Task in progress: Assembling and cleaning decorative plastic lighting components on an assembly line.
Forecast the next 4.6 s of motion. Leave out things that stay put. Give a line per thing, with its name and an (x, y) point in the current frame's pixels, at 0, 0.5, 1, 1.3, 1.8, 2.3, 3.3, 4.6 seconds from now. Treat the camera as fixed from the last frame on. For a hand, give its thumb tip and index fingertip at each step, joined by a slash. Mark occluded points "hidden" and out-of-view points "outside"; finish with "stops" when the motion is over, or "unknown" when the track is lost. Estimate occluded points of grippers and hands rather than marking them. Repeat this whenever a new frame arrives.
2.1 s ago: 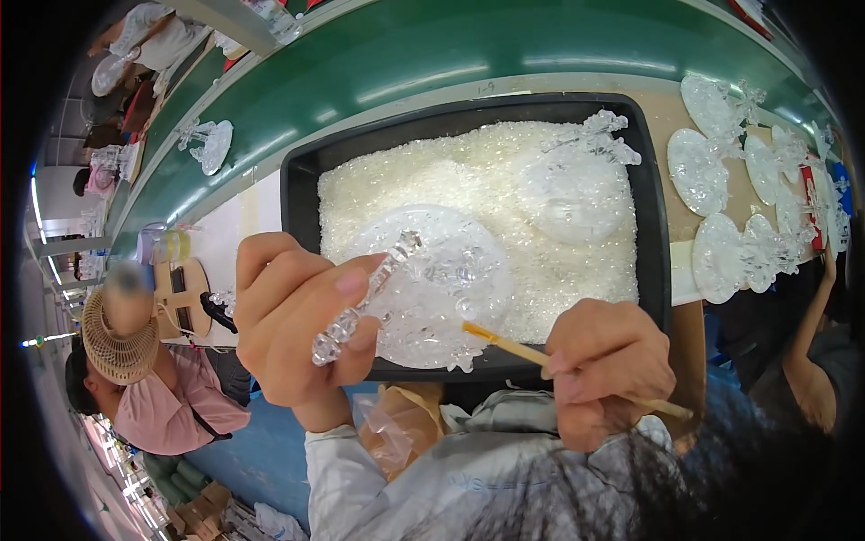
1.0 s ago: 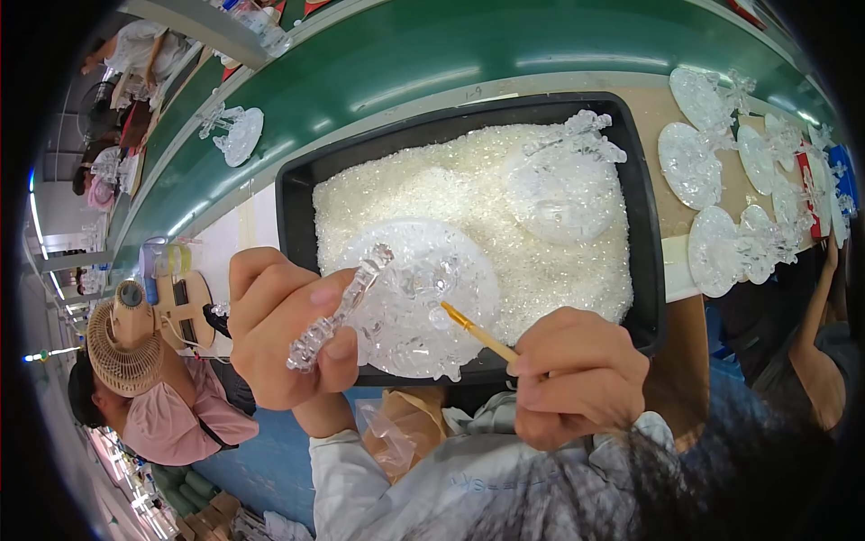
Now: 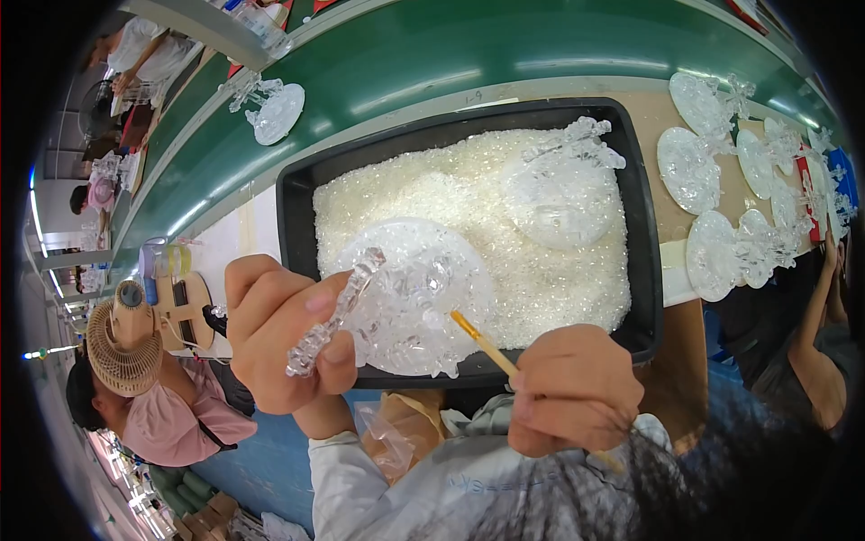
thin wooden brush with orange tip: (535, 388) (538, 392) (548, 401) (521, 403) (557, 397) (547, 400) (550, 415) (643, 398)
clear plastic ornament with round base: (406, 298) (402, 302) (447, 287) (491, 285) (473, 288) (454, 305) (479, 299) (374, 312)
left hand: (345, 332)/(319, 285) (338, 336)/(309, 289) (319, 342)/(280, 278) (314, 348)/(270, 278) (262, 349)/(242, 293) (242, 362)/(228, 318) (270, 359)/(272, 290) (251, 236)/(248, 195)
right hand: (510, 404)/(520, 408) (514, 408)/(526, 413) (531, 417)/(551, 418) (512, 429)/(536, 425) (543, 434)/(567, 419) (538, 441)/(558, 419) (527, 442)/(562, 429) (622, 422)/(641, 426)

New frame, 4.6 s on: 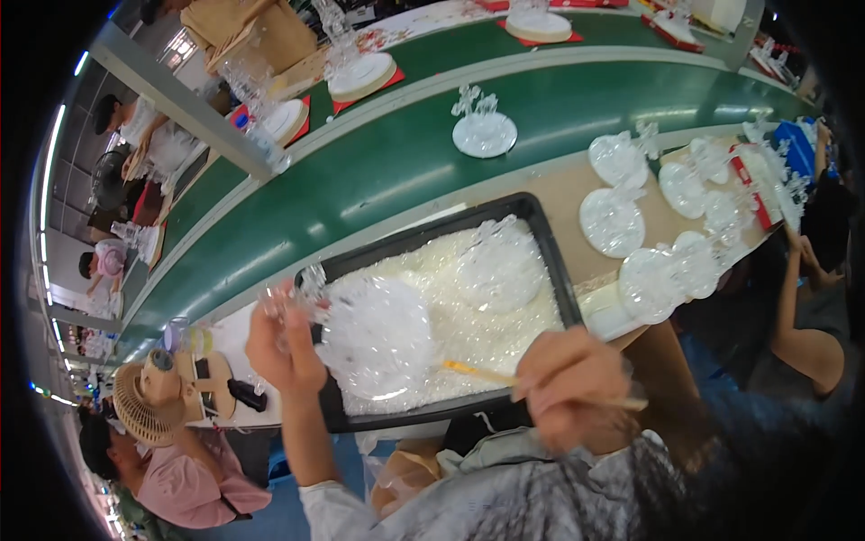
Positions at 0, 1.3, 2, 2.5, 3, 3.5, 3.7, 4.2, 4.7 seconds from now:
thin wooden brush with orange tip: (543, 385) (433, 226) (445, 263) (419, 319) (408, 339) (384, 334) (400, 313) (410, 298) (483, 335)
clear plastic ornament with round base: (368, 333) (371, 246) stops
clear plastic ornament with round base: (484, 131) (371, 249) (436, 307) (426, 336) (422, 354) (416, 356) (430, 349) (420, 342) (411, 335)
left hand: (288, 311)/(283, 284) (395, 369)/(379, 319) (408, 373)/(366, 310) (400, 364)/(373, 322) (393, 363)/(373, 333) (390, 384)/(376, 354) (401, 387)/(390, 359) (379, 361)/(366, 328) (361, 329)/(359, 293)
right hand: (534, 405)/(545, 403) (428, 213)/(432, 202) (451, 312)/(420, 276) (426, 354)/(410, 319) (406, 348)/(381, 330) (393, 367)/(360, 344) (416, 356)/(389, 342) (406, 320)/(403, 309) (463, 325)/(465, 331)

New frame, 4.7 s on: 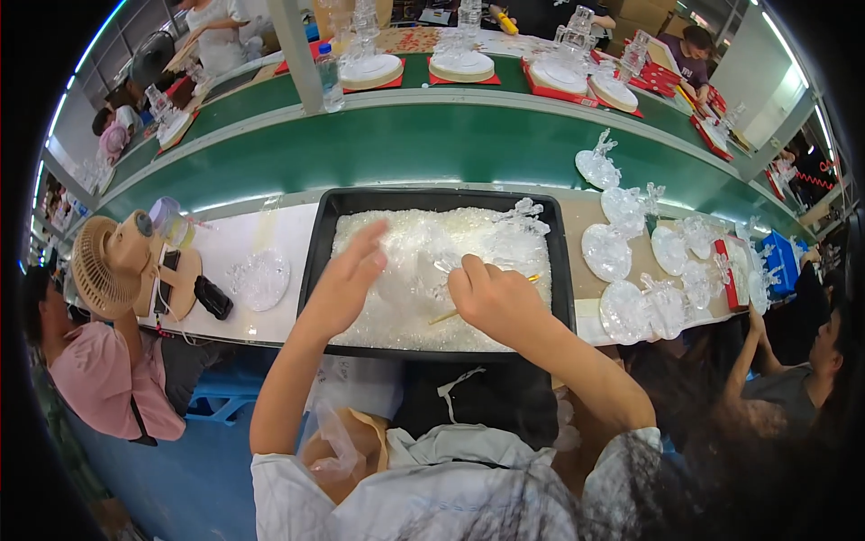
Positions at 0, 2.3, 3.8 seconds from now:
thin wooden brush with orange tip: (487, 299) (458, 303) (483, 309)
clear plastic ornament with round base: (422, 280) (399, 265) (432, 276)
left hand: (380, 257)/(382, 231) (353, 266)/(344, 194) (406, 265)/(406, 239)
right hand: (471, 286)/(474, 289) (435, 300)/(448, 303) (472, 321)/(482, 304)

